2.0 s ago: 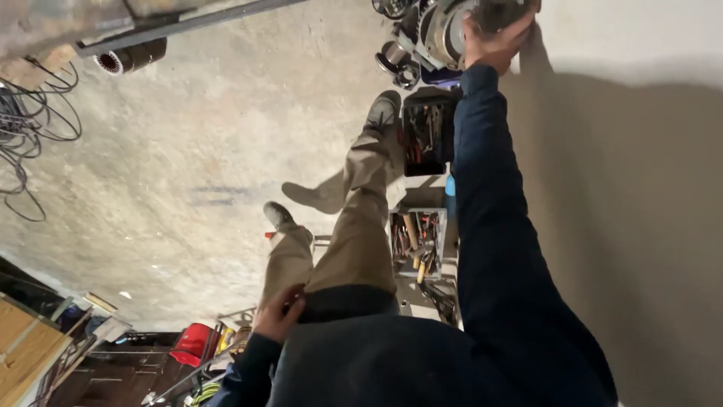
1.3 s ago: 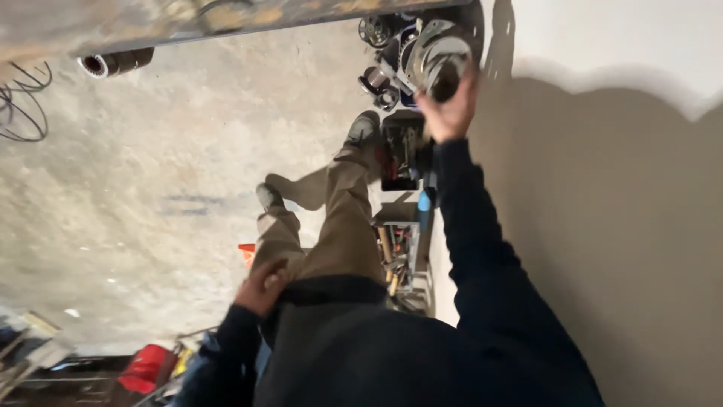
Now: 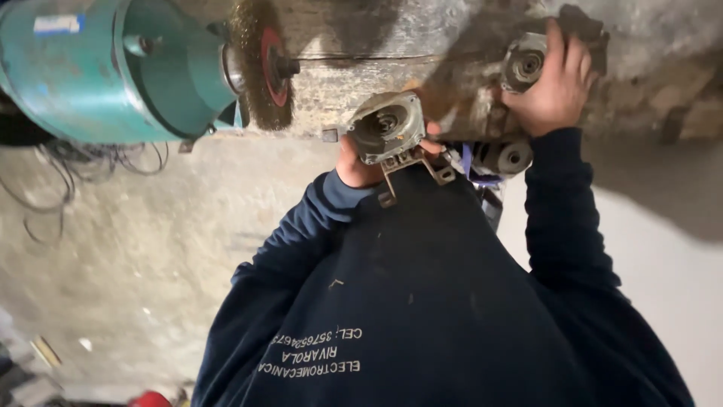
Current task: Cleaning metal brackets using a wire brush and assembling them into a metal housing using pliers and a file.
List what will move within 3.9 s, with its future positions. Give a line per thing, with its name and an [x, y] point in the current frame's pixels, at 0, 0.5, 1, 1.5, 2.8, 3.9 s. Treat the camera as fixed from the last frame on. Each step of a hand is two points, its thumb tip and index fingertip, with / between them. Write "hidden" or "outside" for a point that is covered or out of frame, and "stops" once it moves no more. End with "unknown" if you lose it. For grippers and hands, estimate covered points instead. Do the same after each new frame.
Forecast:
metal motor housing with bracket legs: [387, 128] [436, 112] [435, 149] [412, 144] [417, 107] [430, 120]
left hand: [342, 139]/[414, 92] [404, 151]/[452, 64] [434, 204]/[456, 89] [413, 152]/[421, 102] [367, 75]/[411, 75] [421, 153]/[396, 95]
right hand: [497, 92]/[554, 29] [485, 153]/[477, 93] [479, 160]/[466, 150] [448, 162]/[426, 155] [472, 183]/[473, 179] [492, 118]/[498, 98]

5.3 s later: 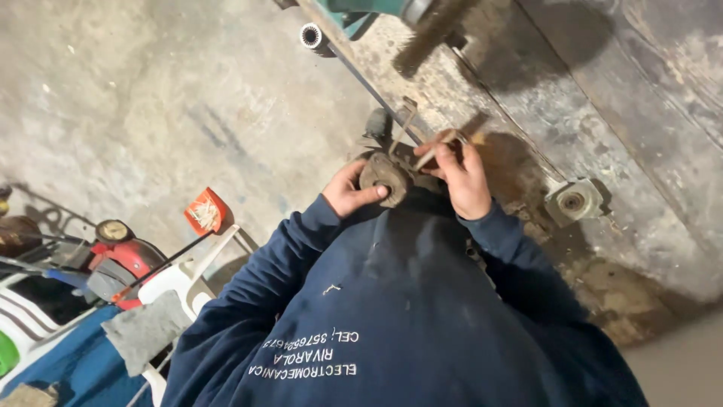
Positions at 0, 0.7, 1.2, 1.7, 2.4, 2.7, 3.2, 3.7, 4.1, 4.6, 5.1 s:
metal motor housing with bracket legs: [385, 179] [380, 116] [381, 110] [380, 116] [341, 160] [348, 162] [364, 140] [367, 127] [351, 151] [346, 152] [366, 139]
left hand: [384, 192]/[387, 170] [367, 124]/[381, 113] [368, 113]/[386, 104] [366, 129]/[379, 116] [318, 156]/[325, 137] [325, 158]/[332, 137] [350, 159]/[355, 130] [353, 148]/[359, 123] [339, 143]/[340, 128] [338, 142]/[340, 133] [347, 137]/[351, 112]
right hand: [443, 148]/[435, 145] [385, 116]/[394, 96] [388, 107]/[389, 90] [388, 115]/[386, 99] [336, 172]/[343, 144] [342, 172]/[349, 144] [362, 158]/[379, 132] [365, 144]/[376, 121] [350, 159]/[355, 140] [353, 167]/[353, 152] [358, 155]/[367, 138]

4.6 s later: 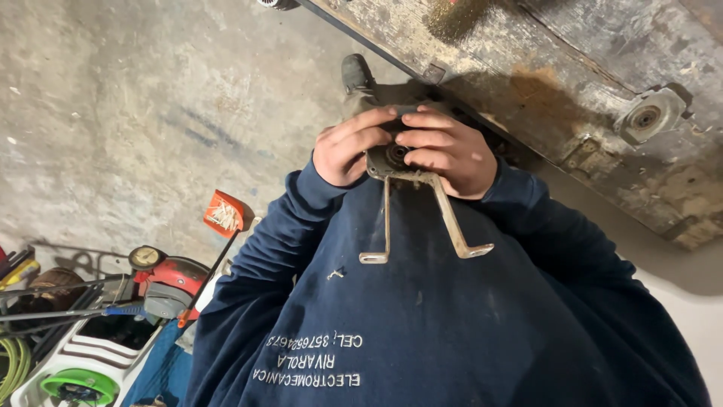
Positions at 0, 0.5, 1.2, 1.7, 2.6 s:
metal motor housing with bracket legs: [399, 156] [412, 130] [417, 82] [388, 151] [366, 252]
left hand: [384, 146]/[387, 137] [390, 134]/[388, 105] [407, 109]/[393, 70] [385, 183]/[407, 126] [359, 262]/[371, 246]
right hand: [411, 170]/[409, 156] [406, 150]/[411, 127] [423, 103]/[423, 67] [395, 174]/[400, 137] [354, 277]/[361, 274]

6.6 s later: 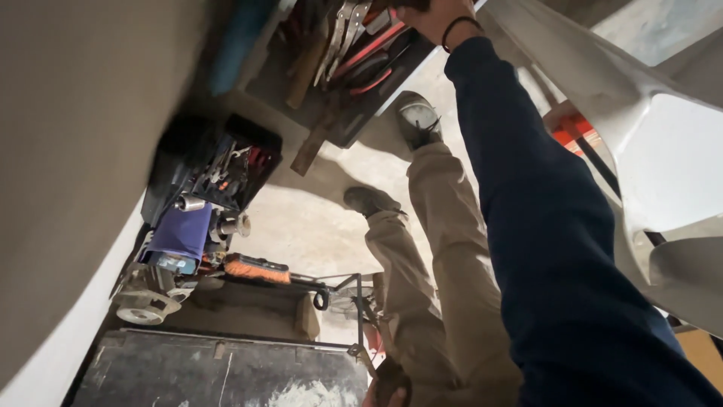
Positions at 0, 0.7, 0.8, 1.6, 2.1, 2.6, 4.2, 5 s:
metal motor housing with bracket legs: [391, 379] [387, 380] [381, 382] [381, 373] [359, 270] [282, 230] [289, 211] [298, 221]
left hand: [400, 385]/[385, 359] [395, 387]/[381, 360] [391, 392]/[377, 365] [391, 384]/[379, 359] [372, 291]/[352, 282] [297, 240]/[281, 221] [304, 221]/[287, 203] [314, 229]/[293, 216]
right hand: [402, 11]/outside [323, 58]/[339, 23] [300, 57]/[312, 26] unknown

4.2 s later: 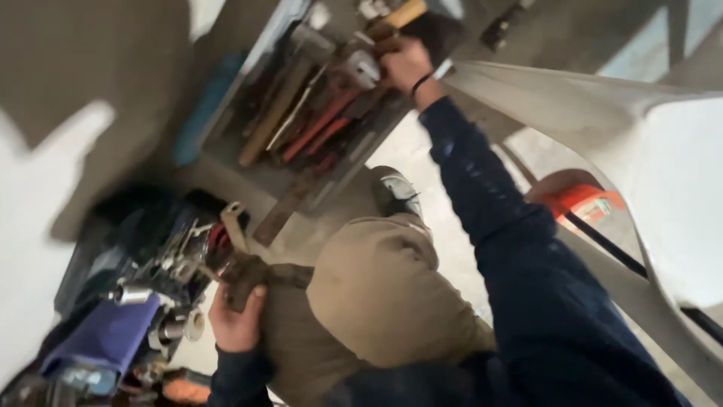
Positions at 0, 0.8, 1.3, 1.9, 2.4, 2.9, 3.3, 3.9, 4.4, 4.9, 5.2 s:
metal motor housing with bracket legs: [242, 276] [249, 285] [252, 285] [252, 284] [254, 297] [249, 301] outside outside outside outside outside
red-handled wire brush: hidden hidden hidden hidden hidden [370, 128] [365, 168] outside outside outside outside
left hand: [258, 287]/[241, 268] [267, 294]/[243, 278] [270, 294]/[252, 282] [271, 294]/[250, 277] [274, 303]/[251, 285] [271, 316]/[250, 296] outside outside outside outside outside
right hand: [383, 66]/[383, 55] [399, 63]/[394, 57] [403, 70]/[410, 65] [407, 57]/[413, 43] [390, 95]/[421, 66] [391, 140]/[419, 102] [437, 212]/[458, 174] outside outside outside outside

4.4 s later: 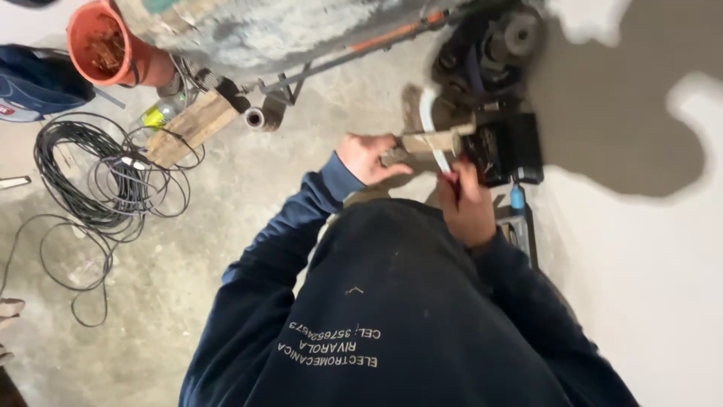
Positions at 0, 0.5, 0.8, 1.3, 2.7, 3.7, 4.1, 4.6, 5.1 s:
metal motor housing with bracket legs: [398, 151] [358, 50] outside outside [271, 18] [290, 27] [312, 29] [285, 22] [284, 43]
red-handled wire brush: [435, 141] [442, 24] [416, 60] outside outside outside outside outside outside
left hand: [409, 170]/[393, 147] [380, 70]/[356, 43] outside outside [302, 15]/[271, 24] [309, 27]/[278, 36] [326, 31]/[294, 28] [311, 34]/[282, 36] [301, 73]/[272, 61]
right hand: [443, 179]/[452, 167] [455, 78]/[464, 64] [451, 79]/[457, 65] outside outside outside outside [369, 2]/outside outside

